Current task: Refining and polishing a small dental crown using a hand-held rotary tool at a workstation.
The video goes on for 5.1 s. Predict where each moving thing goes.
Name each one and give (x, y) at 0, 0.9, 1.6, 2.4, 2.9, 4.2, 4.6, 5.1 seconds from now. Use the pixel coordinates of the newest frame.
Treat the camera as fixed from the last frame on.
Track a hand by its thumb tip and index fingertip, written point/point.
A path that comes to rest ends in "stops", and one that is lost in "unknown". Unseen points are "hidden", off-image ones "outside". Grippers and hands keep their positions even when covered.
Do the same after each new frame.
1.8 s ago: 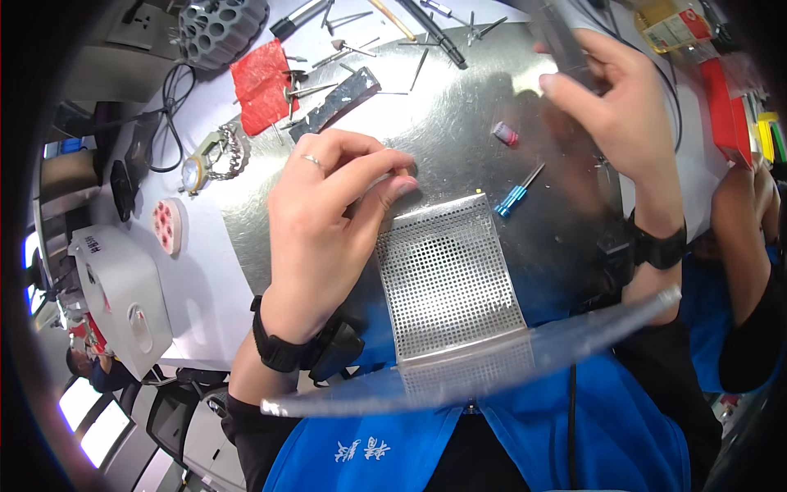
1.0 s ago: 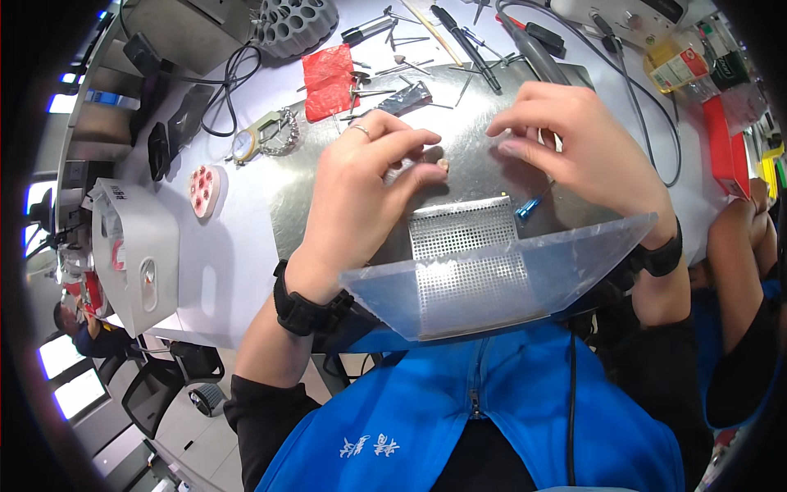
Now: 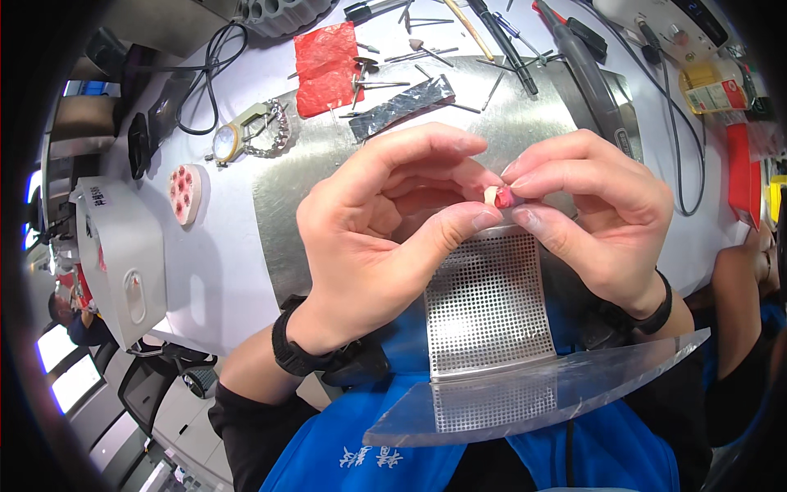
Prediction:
small ivory dental crown: (491, 194) (499, 221) (497, 239) (509, 225) (508, 230) hidden (514, 239) (516, 239)
small pink and lilac tooth die: (507, 197) (512, 224) (514, 240) (517, 247) (515, 248) (523, 263) (528, 253) (527, 254)
left hand: (480, 215)/(463, 132) (486, 240)/(486, 211) (487, 246)/(493, 222) (512, 247)/(511, 201) (508, 245)/(489, 160) (500, 265)/(462, 184) (500, 257)/(471, 168) (500, 264)/(466, 182)
right hand: (531, 216)/(524, 190) (525, 234)/(527, 214) (518, 250)/(523, 229) (506, 283)/(532, 213) (508, 302)/(497, 211) (500, 318)/(495, 226) (512, 314)/(487, 217) (502, 316)/(495, 222)

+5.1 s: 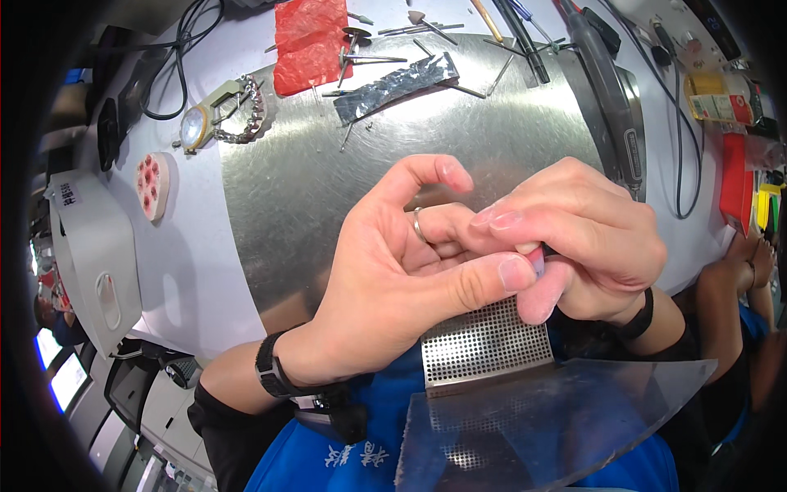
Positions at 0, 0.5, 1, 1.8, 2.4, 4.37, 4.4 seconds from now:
small ivory dental crown: (528, 247) (518, 245) (517, 255) (510, 254) hidden (621, 137) (616, 142)
small pink and lilac tooth die: (536, 262) (529, 264) (524, 270) (520, 269) hidden (502, 242) (497, 239)
left hand: (510, 275)/(470, 175) (514, 270)/(486, 160) (509, 279)/(473, 157) (512, 266)/(470, 153) (495, 251)/(501, 172) (485, 255)/(431, 115) (484, 256)/(431, 119)
right hand: (510, 332)/(504, 226) (509, 338)/(495, 223) (504, 334)/(502, 238) (500, 333)/(504, 233) (508, 293)/(515, 208) (616, 158)/(574, 119) (631, 148)/(580, 106)

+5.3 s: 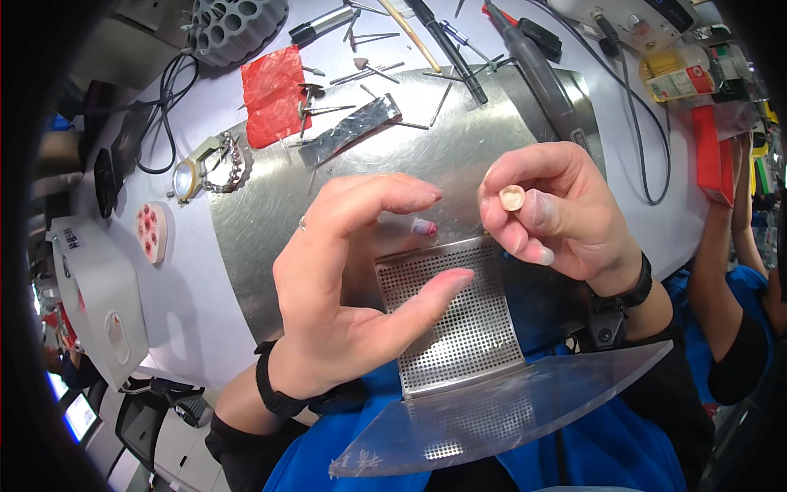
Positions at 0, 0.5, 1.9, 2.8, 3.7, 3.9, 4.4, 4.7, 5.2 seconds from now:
dark grey rotary handpiece: (550, 92) (550, 92) (582, 280) (578, 274) (579, 279) (580, 274) (592, 291) (579, 264) (578, 264)
small ivory dental crown: (512, 197) hidden (430, 294) (432, 295) (432, 293) (432, 294) (435, 291) (425, 290) (432, 287)
left hand: (452, 273)/(414, 185) (439, 247)/(461, 229) (423, 301)/(321, 239) (417, 302)/(332, 285) (421, 303)/(334, 285) (419, 305)/(334, 284) (426, 302)/(337, 275) (418, 299)/(330, 271) (419, 293)/(335, 269)
right hand: (539, 197)/(478, 172) (481, 246)/(448, 234) (487, 310)/(474, 299) (462, 294)/(460, 289) (462, 292)/(464, 292) (466, 307)/(468, 299) (482, 311)/(470, 294) (485, 298)/(476, 280) (480, 290)/(469, 274)

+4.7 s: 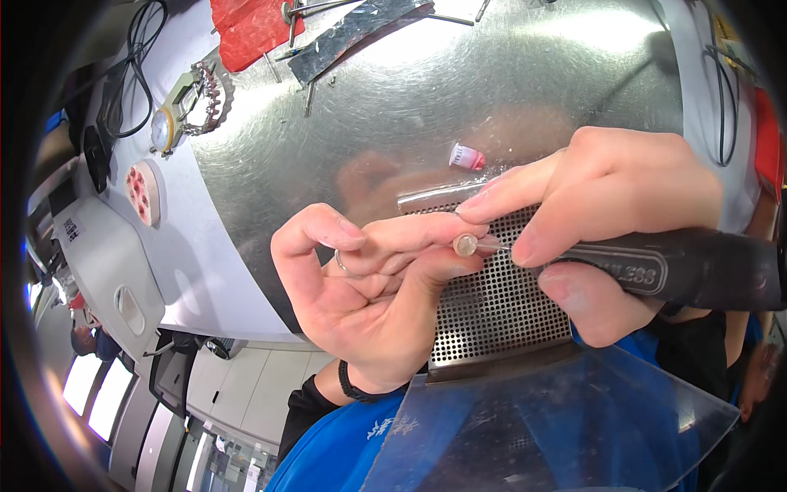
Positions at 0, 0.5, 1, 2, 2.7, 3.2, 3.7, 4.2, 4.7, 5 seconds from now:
dark grey rotary handpiece: (682, 267) (673, 257) (674, 247) (682, 236) (677, 244) (685, 255) (677, 284) (673, 292) (672, 304) (664, 300)
small ivory dental crown: (465, 245) (473, 240) (475, 240) stops
left hand: (454, 255)/(335, 218) (456, 245)/(342, 215) (455, 239)/(351, 218) (465, 244)/(366, 212) (462, 244)/(362, 212) (475, 251)/(364, 211) (474, 257)/(380, 230) (474, 255)/(376, 233) (468, 251)/(370, 242) (466, 245)/(370, 236)
right hand: (546, 269)/(538, 245) (537, 251)/(527, 231) (541, 251)/(527, 226) (543, 245)/(537, 229) (541, 246)/(526, 227) (590, 297)/(567, 255) (580, 299)/(568, 254) (546, 274)/(540, 256) (546, 286)/(534, 269) (545, 280)/(536, 262)

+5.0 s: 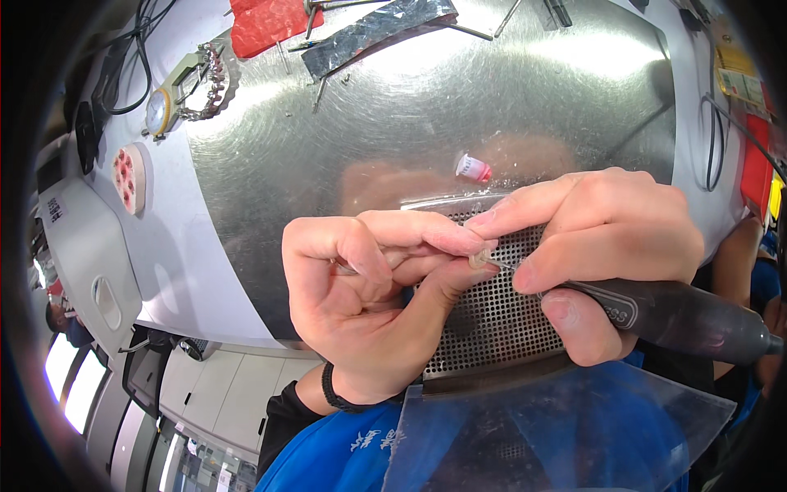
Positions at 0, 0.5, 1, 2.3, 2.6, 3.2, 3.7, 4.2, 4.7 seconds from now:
dark grey rotary handpiece: (658, 312) (728, 217) (628, 39) (654, 28) stops
small ivory dental crown: (480, 257) (475, 250) hidden (561, 79) (568, 99) (544, 146) (547, 161) (552, 141) (561, 155)
small pink and lilac tooth die: (473, 169) (473, 169) (473, 169) (488, 178) (485, 182) (521, 161) (524, 176) (528, 156) (550, 188)
left hand: (464, 258)/(371, 244) (463, 254)/(413, 229) (442, 137)/(439, 114) (447, 170)/(502, 143) (449, 181)/(492, 164) (487, 182)/(497, 133) (495, 208)/(504, 168) (495, 177)/(499, 122) (519, 190)/(550, 175)
right hand: (547, 294)/(539, 277) (706, 186)/(638, 187) (641, 80)/(651, 37) (571, 92)/(557, 55) (581, 103)/(559, 76) (544, 171)/(548, 90) (554, 182)/(569, 85) (506, 242)/(524, 86) (503, 265)/(519, 110)

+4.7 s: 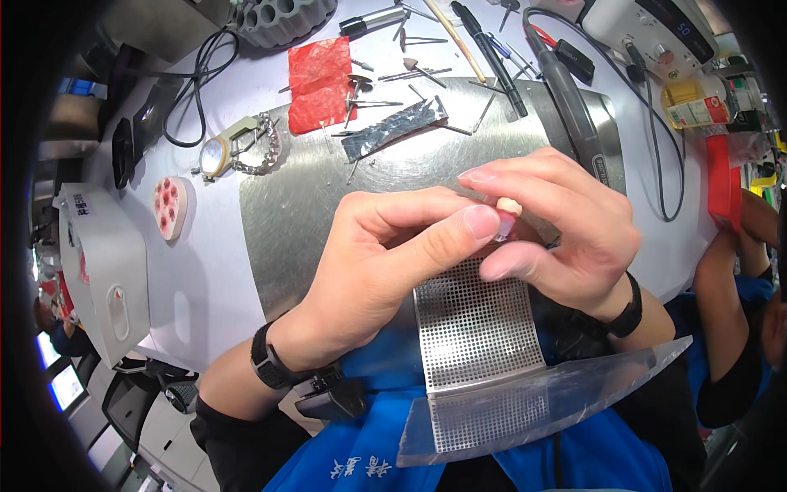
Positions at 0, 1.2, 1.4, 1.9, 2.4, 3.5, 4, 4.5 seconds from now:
dark grey rotary handpiece: (574, 117) (574, 117) (574, 117) (573, 136) (523, 176) (601, 118) stops
small ivory dental crown: (509, 205) (493, 219) hidden hidden hidden (532, 193) (533, 200) (517, 205)
small pink and lilac tooth die: (503, 225) (499, 234) hidden hidden hidden (566, 206) (569, 202) (551, 202)
left hand: (484, 228)/(507, 221) (474, 239)/(492, 212) (472, 226)/(485, 166) (504, 196)/(513, 175) (490, 194)/(486, 161) (531, 221)/(548, 167) (520, 221)/(535, 176) (495, 209)/(526, 193)
right hand: (480, 280)/(482, 182) (464, 265)/(474, 198) (474, 263)/(473, 186) (571, 158)/(568, 89) (524, 222)/(521, 129) (563, 220)/(549, 204) (559, 223)/(556, 203) (542, 213)/(547, 196)

